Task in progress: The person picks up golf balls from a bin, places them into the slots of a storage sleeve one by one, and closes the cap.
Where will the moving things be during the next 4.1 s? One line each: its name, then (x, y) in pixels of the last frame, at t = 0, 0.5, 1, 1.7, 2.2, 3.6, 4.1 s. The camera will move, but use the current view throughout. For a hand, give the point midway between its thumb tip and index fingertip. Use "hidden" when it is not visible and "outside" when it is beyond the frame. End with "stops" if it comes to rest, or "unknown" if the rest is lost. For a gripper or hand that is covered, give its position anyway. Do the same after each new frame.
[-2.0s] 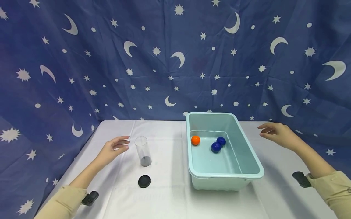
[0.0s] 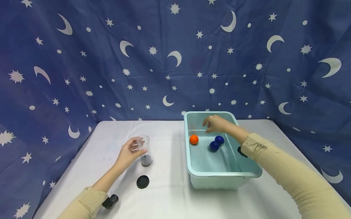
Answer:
clear plastic tube sleeve: (145, 151) (154, 148) (158, 145) (161, 146) (161, 145) (167, 139) (167, 139)
orange golf ball: (194, 140) (194, 140) (194, 140) (196, 140) (199, 131) (179, 124) (177, 125)
left hand: (145, 144) (156, 140) (160, 138) (164, 139) (165, 137) (174, 131) (175, 130)
right hand: (204, 129) (195, 135) (192, 138) (194, 139) (197, 130) (178, 124) (175, 125)

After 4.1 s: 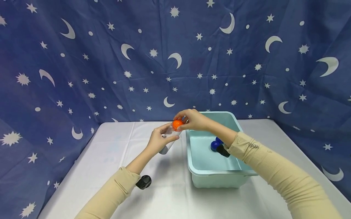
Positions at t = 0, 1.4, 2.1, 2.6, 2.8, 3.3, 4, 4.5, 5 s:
orange golf ball: (178, 125) (162, 149) (162, 150) (162, 150) (162, 150) (162, 149) (161, 147) (163, 147) (166, 147)
blue golf ball: (214, 146) (214, 146) (215, 147) (215, 142) (214, 140) (211, 128) (205, 117) (193, 116) (182, 122)
right hand: (176, 125) (206, 133) (213, 147) (212, 142) (211, 139) (208, 128) (205, 116) (193, 115) (181, 122)

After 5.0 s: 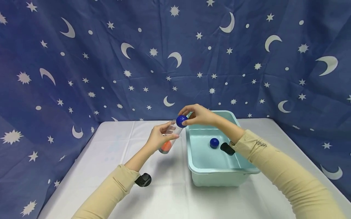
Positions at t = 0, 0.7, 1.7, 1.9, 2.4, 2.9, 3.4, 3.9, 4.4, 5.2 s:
blue golf ball: (182, 121) (170, 137) (165, 139) (166, 139) (167, 139) stops
blue golf ball: (214, 143) (214, 143) (214, 143) (214, 143) (217, 141) (214, 134) (206, 127) (203, 118) (192, 116) (179, 123)
right hand: (181, 121) (186, 118) (209, 141) (214, 143) (216, 144) (213, 137) (205, 126) (201, 117) (192, 114) (178, 123)

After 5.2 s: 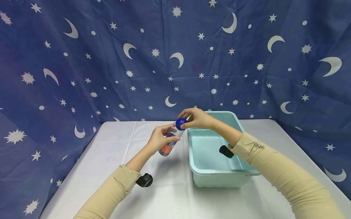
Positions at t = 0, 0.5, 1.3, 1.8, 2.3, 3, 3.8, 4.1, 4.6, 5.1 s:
clear plastic tube sleeve: (171, 139) (171, 139) (166, 141) (156, 142) (147, 147) (142, 152) stops
orange golf ball: (166, 148) (166, 148) (162, 150) (154, 152) (146, 155) (143, 160) stops
blue golf ball: (171, 139) (170, 139) (165, 141) (156, 144) (147, 148) (142, 153) stops
blue golf ball: (182, 123) (178, 125) (170, 132) (159, 134) (147, 138) (141, 144) (139, 147) stops
left hand: (178, 131) (177, 131) (171, 132) (160, 134) (149, 138) (143, 144) (141, 146) stops
right hand: (180, 124) (176, 126) (178, 126) (172, 133) (162, 150) (145, 182) (145, 178) (145, 180) (145, 182) (142, 184)

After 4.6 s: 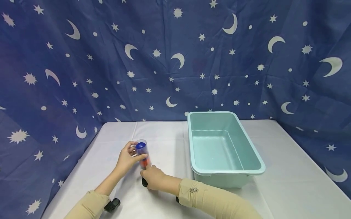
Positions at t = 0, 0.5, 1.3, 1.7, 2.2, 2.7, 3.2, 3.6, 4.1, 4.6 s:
round black cap: (145, 181) (144, 181) (145, 179) (148, 172) (151, 160) (147, 145) (140, 140) (141, 143) stops
right hand: (146, 183) (144, 184) (145, 182) (146, 174) (148, 161) (144, 149) (139, 140) (140, 144) (139, 145) (140, 147)

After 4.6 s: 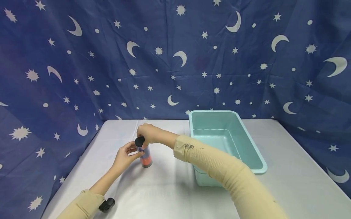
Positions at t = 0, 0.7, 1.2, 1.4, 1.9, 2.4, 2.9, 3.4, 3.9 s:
left hand: (142, 148) (142, 147) (142, 148) (142, 148) (140, 145) (134, 145) (137, 146) stops

